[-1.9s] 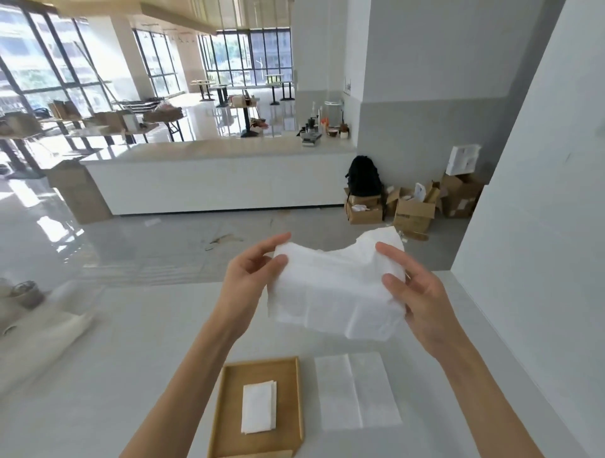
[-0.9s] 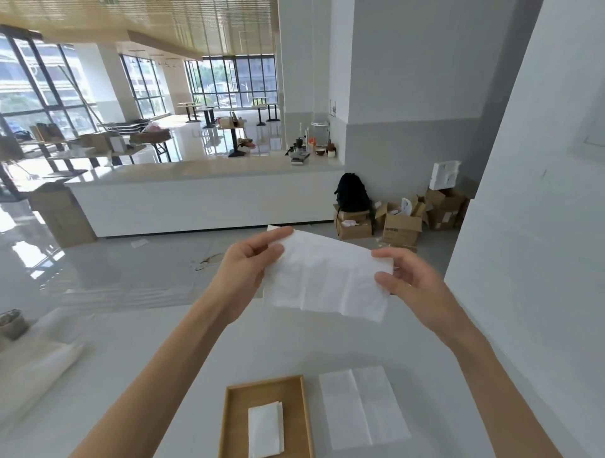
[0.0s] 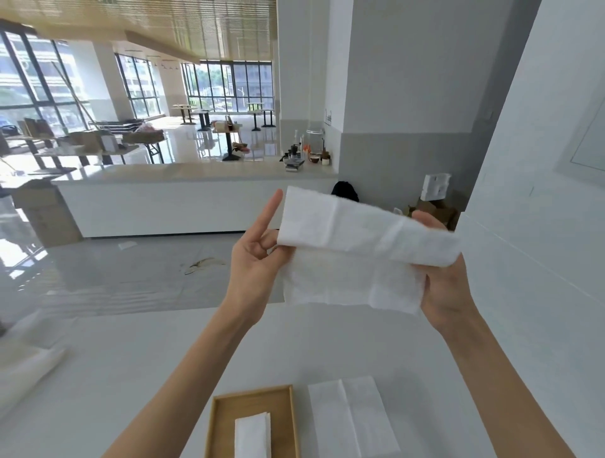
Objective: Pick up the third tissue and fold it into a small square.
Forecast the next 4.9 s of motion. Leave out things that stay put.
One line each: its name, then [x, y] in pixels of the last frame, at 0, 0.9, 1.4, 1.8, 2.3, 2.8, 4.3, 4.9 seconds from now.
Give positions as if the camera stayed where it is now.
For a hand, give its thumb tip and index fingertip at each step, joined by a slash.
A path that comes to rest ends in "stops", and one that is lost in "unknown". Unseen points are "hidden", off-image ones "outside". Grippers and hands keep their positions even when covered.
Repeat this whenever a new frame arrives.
white paper tissue: [357, 251] [330, 260] [356, 287] [342, 286] [339, 292] [341, 294] [333, 267] [330, 263]
left hand: [293, 243]/[281, 195] [266, 236]/[272, 231] [354, 277]/[357, 269] [324, 260]/[330, 265] [305, 273]/[316, 264] [295, 263]/[310, 259] [293, 256]/[294, 244] [303, 256]/[300, 252]
right hand: [406, 248]/[407, 218] [396, 230]/[382, 231] [342, 247]/[335, 234] [371, 245]/[357, 247] [357, 271]/[347, 258] [364, 259]/[355, 261] [358, 264]/[343, 257] [368, 238]/[345, 235]

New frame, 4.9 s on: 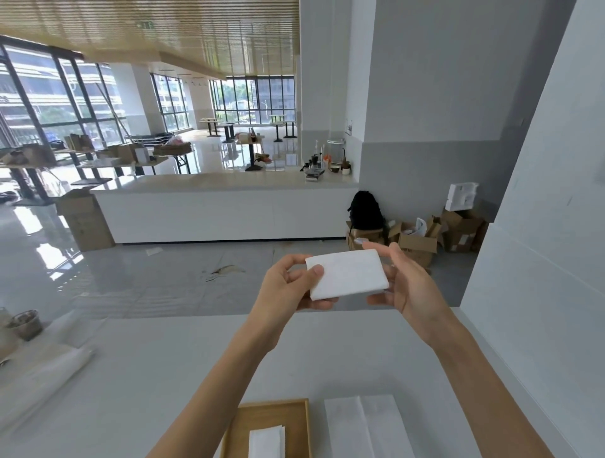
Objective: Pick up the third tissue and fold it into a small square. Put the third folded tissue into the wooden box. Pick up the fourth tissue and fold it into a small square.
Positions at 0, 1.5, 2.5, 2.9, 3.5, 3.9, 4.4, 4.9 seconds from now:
white paper tissue: [347, 274] [273, 275] [274, 314] [264, 451] outside [267, 454] stops
white paper tissue: [367, 429] [367, 429] [367, 429] [367, 429] [367, 429] [367, 429] [369, 435] [371, 441]
left hand: [320, 267]/[317, 262] [263, 275]/[283, 262] [258, 333]/[252, 285] outside/[256, 426] outside/[256, 438] [263, 455]/[251, 439] [360, 399]/[358, 395] [359, 407]/[357, 404]
right hand: [386, 249]/[363, 246] [283, 272]/[292, 226] [282, 329]/[281, 288] outside/[269, 431] outside/[276, 442] outside/[281, 434] outside outside

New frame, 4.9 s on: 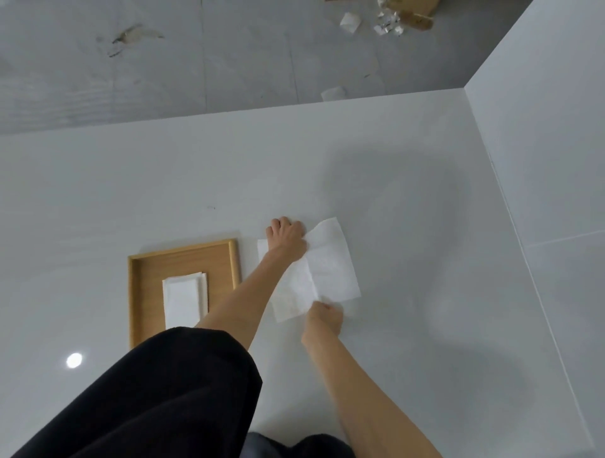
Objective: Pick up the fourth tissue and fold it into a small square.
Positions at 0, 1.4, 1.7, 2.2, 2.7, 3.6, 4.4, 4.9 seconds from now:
white paper tissue: [310, 270] [246, 346] outside hidden hidden hidden hidden hidden
left hand: [299, 239]/[298, 234] [172, 334]/[170, 284] outside unknown
right hand: [319, 311]/[317, 308] [331, 309]/[312, 273] [89, 312]/outside unknown

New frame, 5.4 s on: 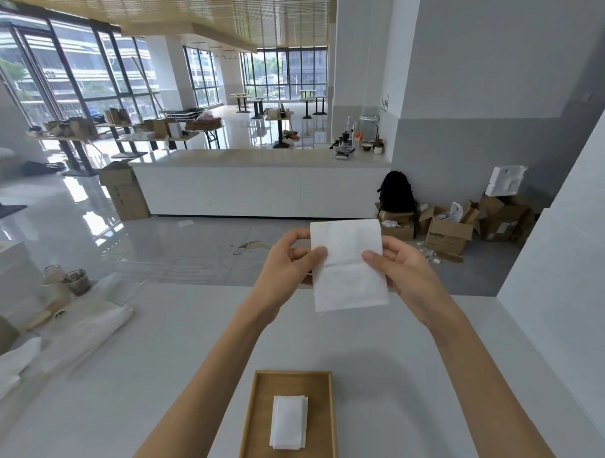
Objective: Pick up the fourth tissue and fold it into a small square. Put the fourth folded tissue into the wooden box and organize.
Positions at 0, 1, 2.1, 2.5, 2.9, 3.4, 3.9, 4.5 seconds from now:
white paper tissue: [348, 264] [350, 263] [332, 270] [316, 275] [299, 275] [297, 257] [295, 260] [285, 407]
left hand: [325, 249]/[323, 239] [314, 243]/[334, 252] [327, 277]/[341, 259] [313, 285]/[323, 257] [278, 286]/[287, 272] [284, 257]/[290, 235] [285, 279]/[274, 224] [277, 424]/[282, 386]
right hand: [365, 252]/[361, 241] [382, 251]/[367, 257] [335, 257]/[305, 239] [344, 229]/[328, 222] [312, 255]/[303, 265] [310, 244]/[308, 207] [310, 259]/[312, 228] [298, 417]/[291, 393]

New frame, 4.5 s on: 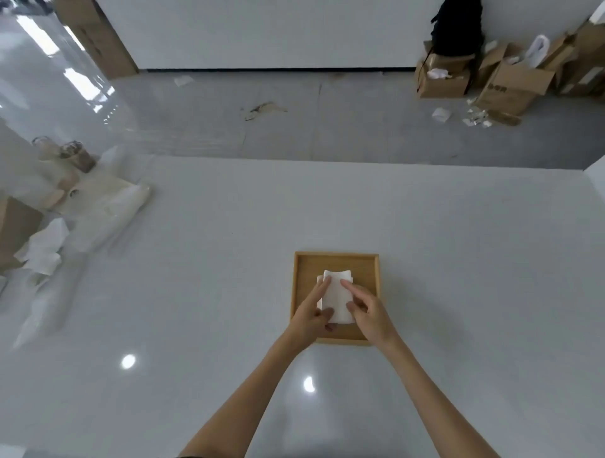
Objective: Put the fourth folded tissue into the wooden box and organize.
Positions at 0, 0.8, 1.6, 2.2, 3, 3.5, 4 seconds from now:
left hand: [330, 313]/[333, 277] [329, 315]/[328, 282] [328, 296]/[315, 274] [321, 286]/[314, 279] [333, 273]/[334, 265] [327, 274]/[330, 261] [317, 291]/[316, 286]
right hand: [351, 305]/[341, 283] [346, 311]/[344, 288] [347, 296]/[356, 277] [352, 287]/[360, 284] [363, 320]/[351, 325] [353, 315]/[338, 324] [353, 289]/[349, 290]

